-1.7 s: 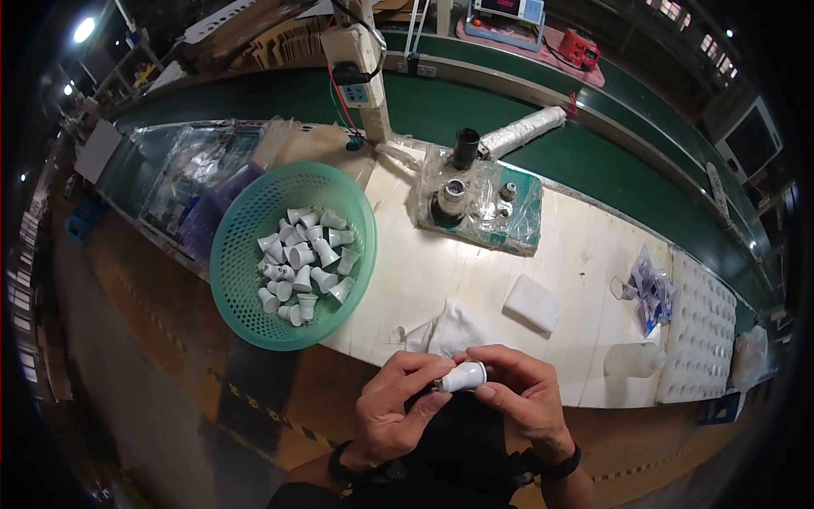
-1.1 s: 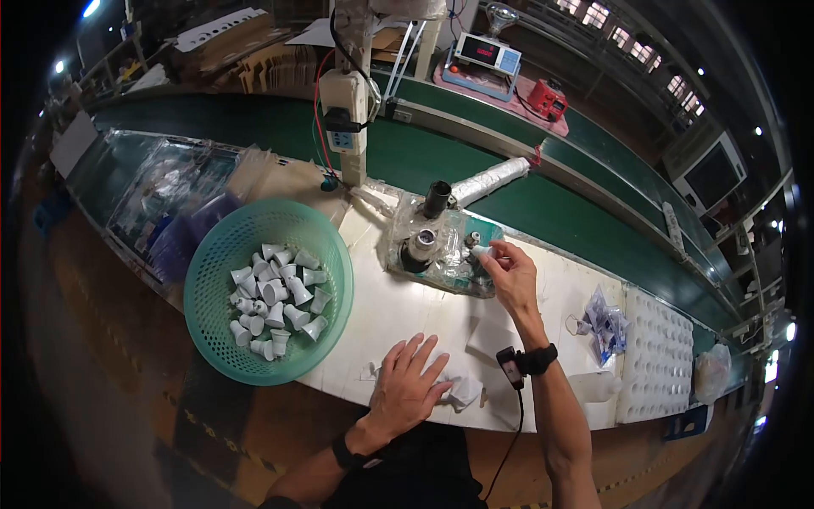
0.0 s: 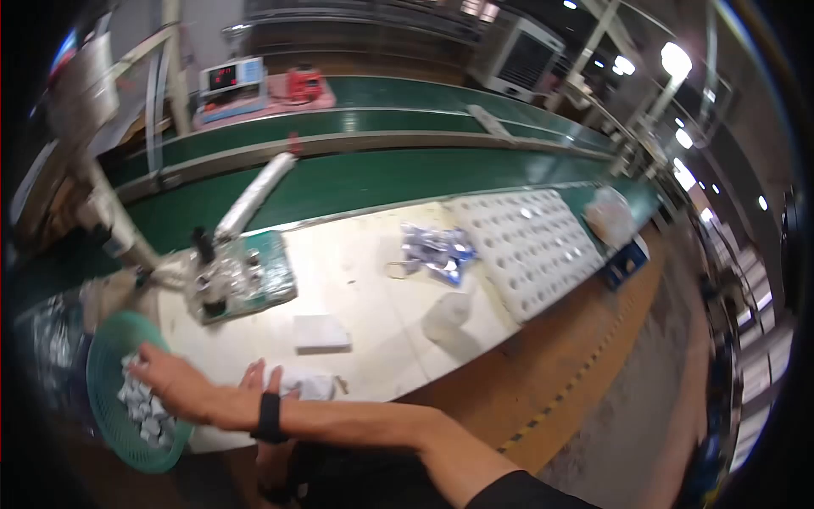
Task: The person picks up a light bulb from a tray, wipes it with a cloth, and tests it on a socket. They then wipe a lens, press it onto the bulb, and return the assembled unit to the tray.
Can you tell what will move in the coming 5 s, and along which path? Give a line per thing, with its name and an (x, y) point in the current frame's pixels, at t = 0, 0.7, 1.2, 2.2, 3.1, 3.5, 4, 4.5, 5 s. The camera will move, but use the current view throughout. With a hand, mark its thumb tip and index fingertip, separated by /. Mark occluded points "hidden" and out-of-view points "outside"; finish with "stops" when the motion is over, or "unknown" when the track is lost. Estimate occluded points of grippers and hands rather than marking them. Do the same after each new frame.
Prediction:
white light bulb: hidden hidden hidden (373, 443) (301, 460) (275, 439) (276, 448) stops
white light bulb: hidden hidden hidden (331, 441) (274, 464) (253, 460) (256, 483) (255, 484) (247, 482)
round frosted lens: hidden hidden hidden (330, 438) (274, 462) (252, 459) (256, 482) (254, 483) (246, 481)
left hand: (290, 396)/(274, 372) (302, 391)/(282, 368) (320, 389)/(289, 365) (360, 444)/(334, 397) (294, 466)/(309, 453) (279, 453)/(270, 433) (280, 461)/(260, 439) (274, 460)/(261, 440) (267, 460)/(253, 441)
right hand: (148, 386)/(142, 371) (529, 233)/(534, 228) (512, 200)/(521, 203) (361, 462)/(351, 406) (291, 457)/(291, 455) (293, 429)/(276, 426) (291, 452)/(271, 426) (295, 450)/(272, 427) (287, 441)/(271, 435)

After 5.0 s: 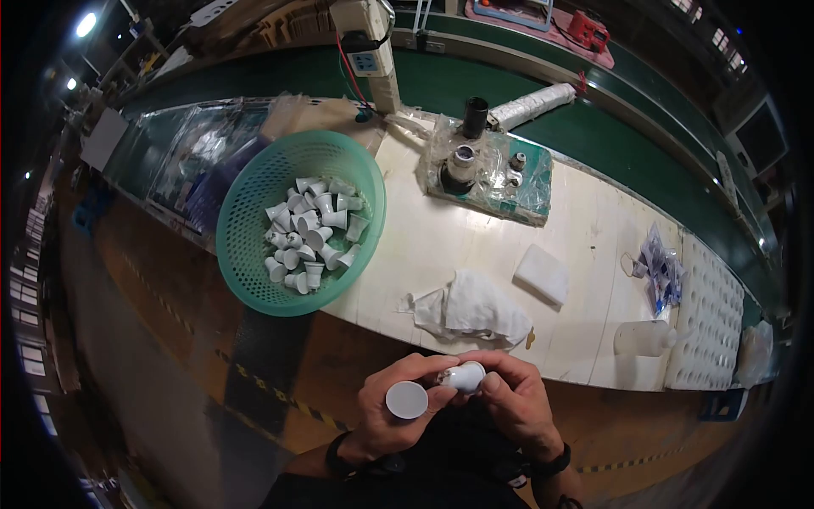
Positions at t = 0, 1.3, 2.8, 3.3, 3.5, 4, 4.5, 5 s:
white light bulb: (464, 377) (548, 179) (444, 360) (440, 359) (442, 361) (443, 361) (312, 251) hidden
white light bulb: (406, 401) (431, 354) (418, 380) (414, 375) (416, 379) (420, 383) (285, 273) (471, 347)
round frosted lens: (406, 400) (433, 352) hidden hidden hidden hidden hidden hidden
left hand: (456, 392)/(453, 360) (450, 359)/(447, 340) (414, 342)/(447, 347) (403, 341)/(433, 340) (404, 344)/(432, 342) (410, 353)/(430, 338) (295, 246)/(277, 233) (456, 370)/(445, 305)
right hand: (485, 379)/(460, 357) (532, 175)/(537, 173) (463, 382)/(451, 337) (463, 377)/(447, 336) (469, 376)/(451, 336) (471, 361)/(451, 336) (453, 362)/(438, 344) (477, 367)/(480, 326)

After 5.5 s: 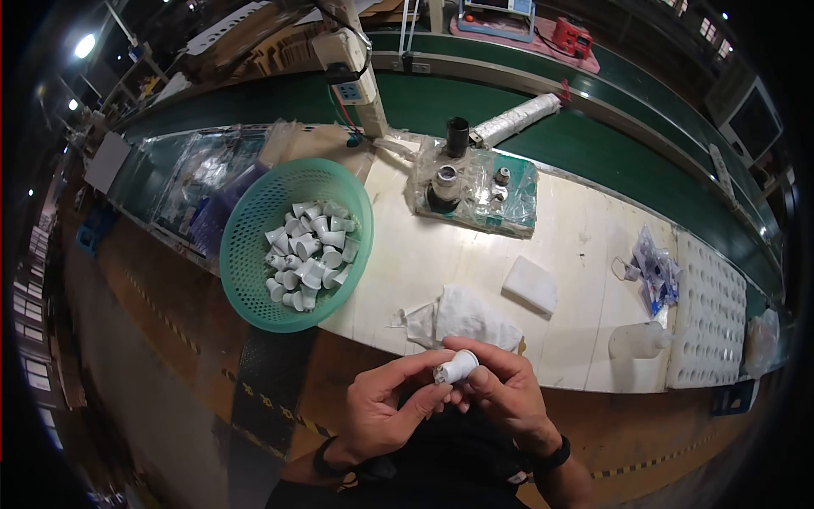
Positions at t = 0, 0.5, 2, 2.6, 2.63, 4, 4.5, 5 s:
white light bulb: (455, 368) (418, 347) (429, 355) (434, 348) (435, 347) (428, 358) (428, 358) (437, 360)
round frosted lens: hidden (461, 366) (466, 357) (466, 343) (466, 343) (449, 356) (449, 357) (473, 344)
left hand: (442, 387)/(445, 354) (382, 339)/(413, 334) (402, 344)/(426, 360) (405, 340)/(431, 350) (405, 340)/(431, 350) (402, 347)/(432, 340) (403, 347)/(433, 341) (411, 344)/(443, 345)
right hand: (474, 373)/(448, 345) (473, 365)/(452, 327) (481, 354)/(466, 350) (486, 345)/(467, 344) (484, 346)/(467, 343) (467, 376)/(459, 350) (467, 374)/(457, 352) (492, 349)/(474, 341)

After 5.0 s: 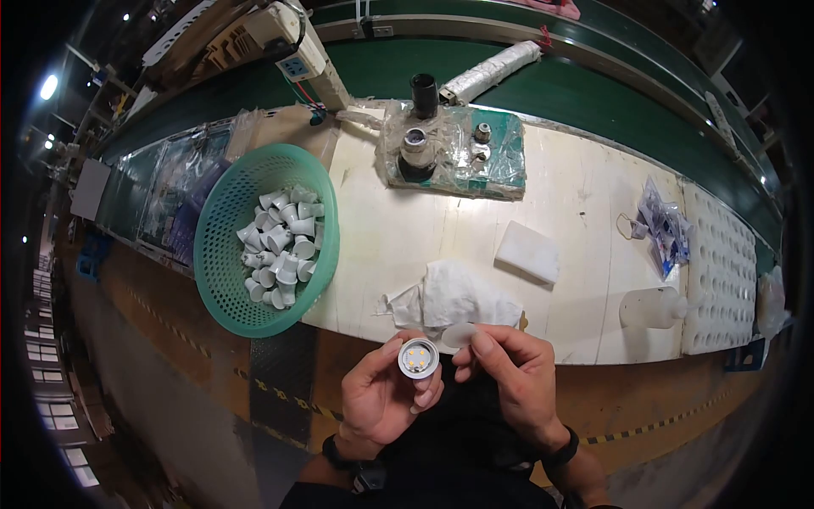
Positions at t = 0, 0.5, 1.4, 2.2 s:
white light bulb: (418, 358) (428, 356) (431, 470) (363, 425)
round frosted lens: (459, 336) (447, 350) (484, 452) (418, 407)
left hand: (387, 341)/(423, 341) (396, 339)/(434, 344) (418, 495)/(444, 446) (403, 408)/(378, 421)
right hand: (481, 341)/(461, 331) (465, 365)/(460, 339) (506, 455)/(484, 446) (427, 410)/(424, 404)

